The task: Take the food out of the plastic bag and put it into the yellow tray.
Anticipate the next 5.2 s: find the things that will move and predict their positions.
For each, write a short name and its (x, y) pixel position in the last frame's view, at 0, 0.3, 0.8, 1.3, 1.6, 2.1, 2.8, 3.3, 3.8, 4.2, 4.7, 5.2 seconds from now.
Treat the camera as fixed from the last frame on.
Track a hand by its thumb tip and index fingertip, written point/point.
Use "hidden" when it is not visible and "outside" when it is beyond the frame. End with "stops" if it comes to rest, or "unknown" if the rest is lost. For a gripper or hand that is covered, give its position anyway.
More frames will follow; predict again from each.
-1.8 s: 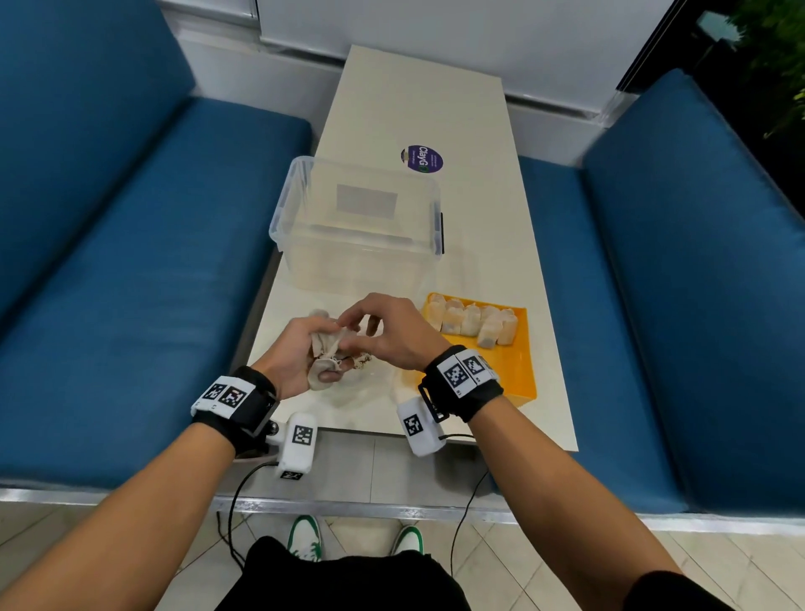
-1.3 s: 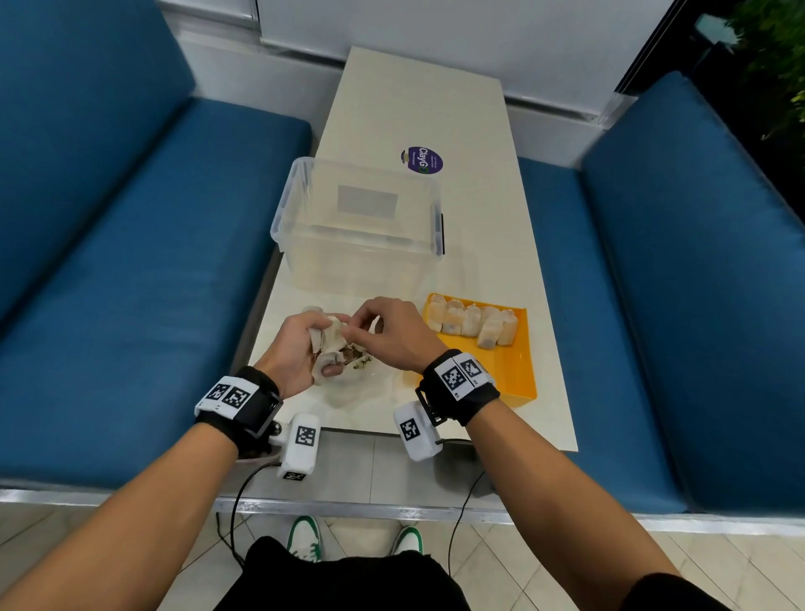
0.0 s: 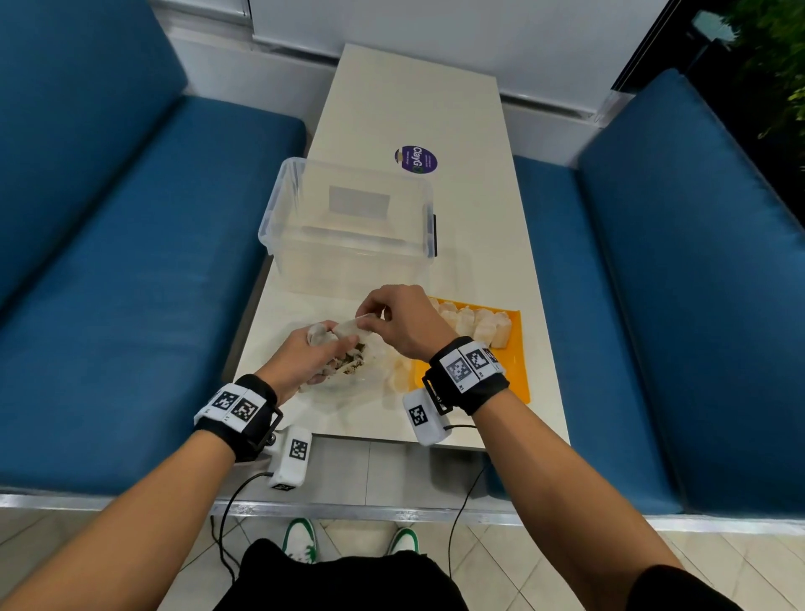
pale food piece: (348, 328) (357, 328) (439, 349) (428, 330) (427, 325) hidden hidden hidden (428, 324) stops
pale food piece: hidden hidden hidden hidden (319, 321) (337, 323) (348, 326) (386, 310) (446, 355) (445, 332) stops
pale food piece: hidden hidden hidden hidden hidden hidden hidden hidden hidden (321, 319) (335, 324) (342, 320)
left hand: (356, 335)/(351, 338) (358, 336)/(355, 340) (324, 333)/(340, 331) (333, 332)/(337, 335) (342, 329)/(344, 337) (352, 325)/(356, 333) (339, 319)/(349, 335) (325, 317)/(343, 339) (330, 321)/(347, 341) (328, 318)/(345, 336) (344, 317)/(357, 340) (350, 326)/(354, 337)
right hand: (363, 317)/(362, 318) (369, 316)/(366, 314) (450, 332)/(441, 337) (439, 319)/(429, 320) (432, 309)/(429, 306) (366, 314)/(365, 311) (361, 311)/(363, 310) (395, 301)/(394, 301) (449, 344)/(448, 344) (457, 316)/(450, 318) (435, 297)/(428, 296) (355, 312)/(354, 312)

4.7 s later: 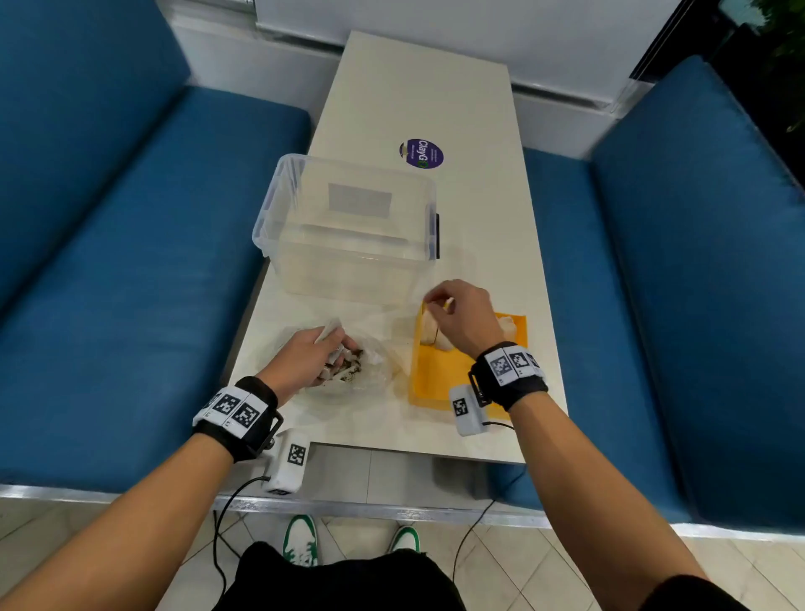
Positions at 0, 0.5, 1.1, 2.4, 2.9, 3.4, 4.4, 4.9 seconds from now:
pale food piece: (330, 331) (336, 328) (342, 329) (464, 359) (467, 339) stops
pale food piece: hidden hidden hidden hidden (337, 332) (353, 336) (334, 338) (373, 333)
left hand: (340, 324)/(353, 347) (345, 334)/(349, 345) (348, 338)/(343, 327) (325, 333)/(340, 321) (344, 329)/(338, 319) (344, 327)/(351, 328) (338, 340)/(340, 337) (338, 335)/(342, 340)
right hand: (435, 303)/(429, 302) (350, 320)/(349, 319) (344, 316)/(346, 316) (475, 347)/(471, 348) (478, 323)/(475, 321) (365, 343)/(363, 323) (346, 325)/(345, 326) (382, 320)/(382, 319)

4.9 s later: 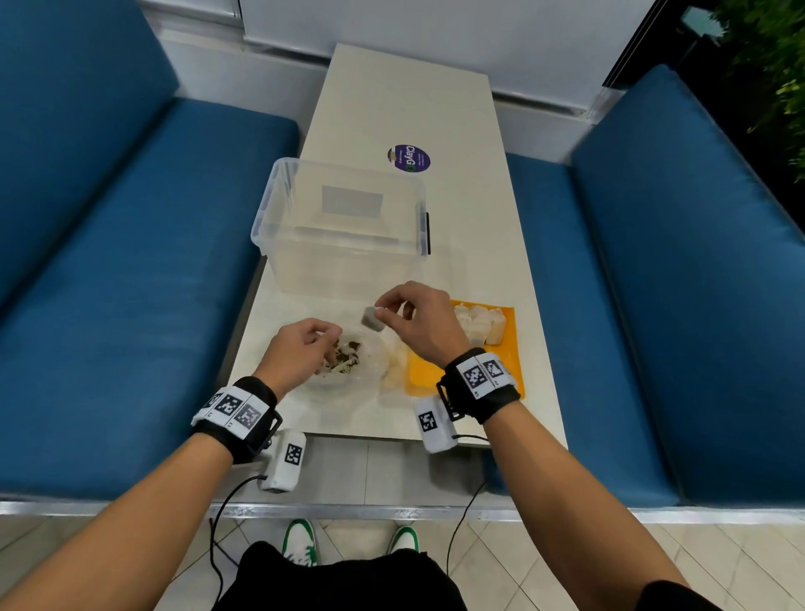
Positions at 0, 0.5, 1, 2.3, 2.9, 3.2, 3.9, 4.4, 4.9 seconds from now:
pale food piece: (372, 319) (487, 365) (496, 338) stops
pale food piece: hidden hidden hidden (331, 323) (330, 325) (328, 326) (385, 314) (422, 357) (424, 327)
left hand: (337, 327)/(341, 332) (323, 347)/(339, 331) (315, 348)/(334, 327) (326, 335)/(331, 327) (335, 342)/(333, 330) (332, 343)/(333, 331) (327, 340)/(333, 337) (321, 342)/(333, 339) (316, 339)/(328, 336)
right hand: (379, 310)/(379, 309) (492, 355)/(491, 354) (506, 321)/(503, 322) (339, 335)/(339, 330) (337, 314)/(337, 314) (330, 320)/(336, 319) (390, 300)/(392, 303) (424, 347)/(425, 345) (431, 314)/(429, 312)

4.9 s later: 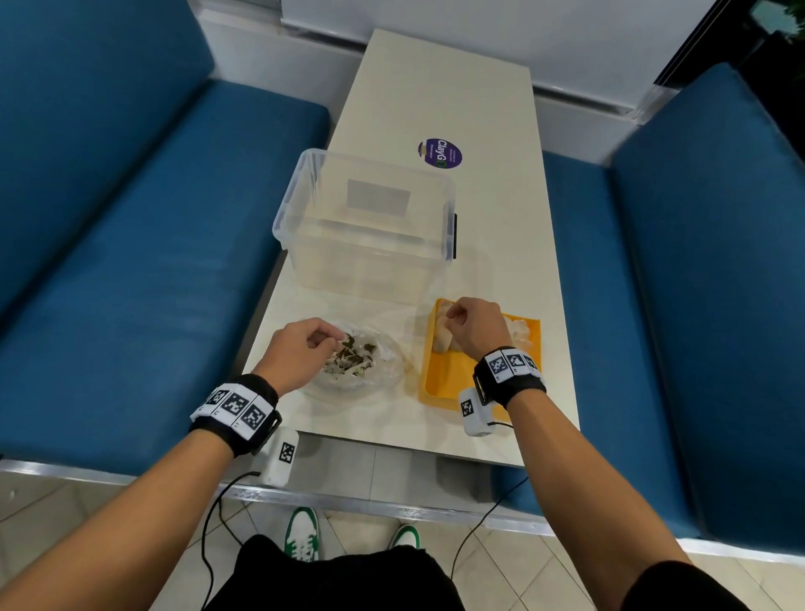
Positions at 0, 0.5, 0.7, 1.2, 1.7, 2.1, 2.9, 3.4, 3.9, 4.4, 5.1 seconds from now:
clear plastic bag: (358, 359) (346, 355) (345, 353) (342, 354) (341, 363) (341, 364) (345, 349) (352, 352) (354, 353) (355, 353) (351, 359)
left hand: (331, 340)/(343, 338) (332, 357)/(337, 339) (324, 359)/(330, 338) (315, 356)/(324, 352) (311, 353)/(337, 341) (337, 342)/(333, 334) (355, 355)/(346, 360) (339, 357)/(347, 349) (342, 363)/(346, 337) (342, 368)/(343, 340) (340, 360)/(346, 358)
right hand: (451, 321)/(449, 319) (358, 353)/(353, 354) (355, 370)/(357, 369) (359, 363)/(359, 363) (351, 346)/(352, 349) (350, 347)/(352, 335) (368, 359)/(356, 353) (380, 359)/(370, 358) (377, 357)/(369, 357) stops

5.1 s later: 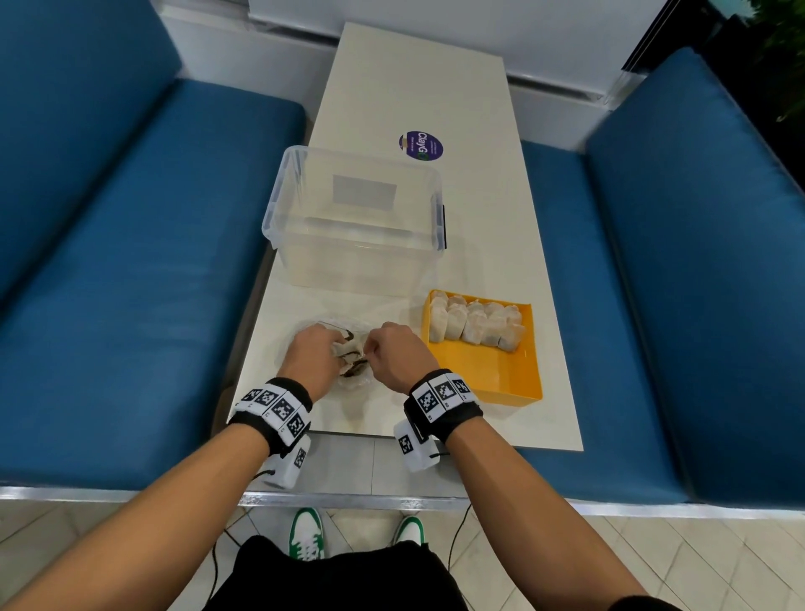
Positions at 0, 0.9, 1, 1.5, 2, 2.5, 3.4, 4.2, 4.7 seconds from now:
pale food piece: hidden hidden hidden (360, 331) (349, 330) (389, 316) (437, 330) stops
left hand: (339, 357)/(345, 354) (347, 342)/(354, 333) (350, 336)/(351, 332) (348, 324)/(350, 329) (354, 345)/(347, 336) (345, 332)/(346, 337) (340, 331)/(341, 334) (335, 331)/(353, 334) (354, 345)/(353, 325)
right hand: (372, 351)/(366, 354) (352, 346)/(356, 323) (356, 342)/(360, 318) (359, 337)/(361, 316) (355, 323)/(353, 321) (401, 297)/(398, 297) (445, 313)/(441, 311) (359, 316)/(357, 319) (357, 317)/(353, 319)

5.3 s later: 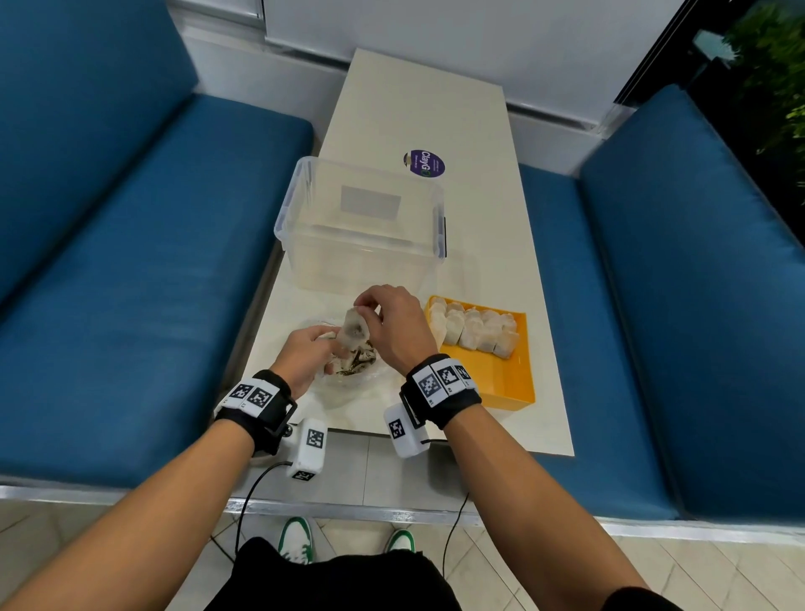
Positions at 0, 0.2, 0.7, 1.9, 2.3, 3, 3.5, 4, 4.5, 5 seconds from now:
pale food piece: (355, 329) (369, 328) (428, 337) (454, 333) hidden hidden (453, 336) stops
pale food piece: hidden (340, 330) (342, 320) (350, 320) (360, 322) (372, 323) (472, 359) (471, 341) stops
left hand: (346, 353)/(348, 339) (348, 339)/(340, 333) (344, 334)/(345, 329) (352, 331)/(352, 330) (364, 331)/(361, 331) (353, 342)/(351, 343) (345, 340)/(351, 334) (334, 342)/(346, 333) (349, 341)/(350, 334) (351, 340)/(347, 341)
right hand: (363, 307)/(359, 308) (376, 308)/(371, 308) (438, 318)/(433, 318) (460, 317)/(459, 310) (366, 311)/(369, 305) (382, 308)/(378, 307) (481, 349)/(477, 349) (481, 324)/(476, 326) (402, 314)/(400, 306) (353, 318)/(352, 318)

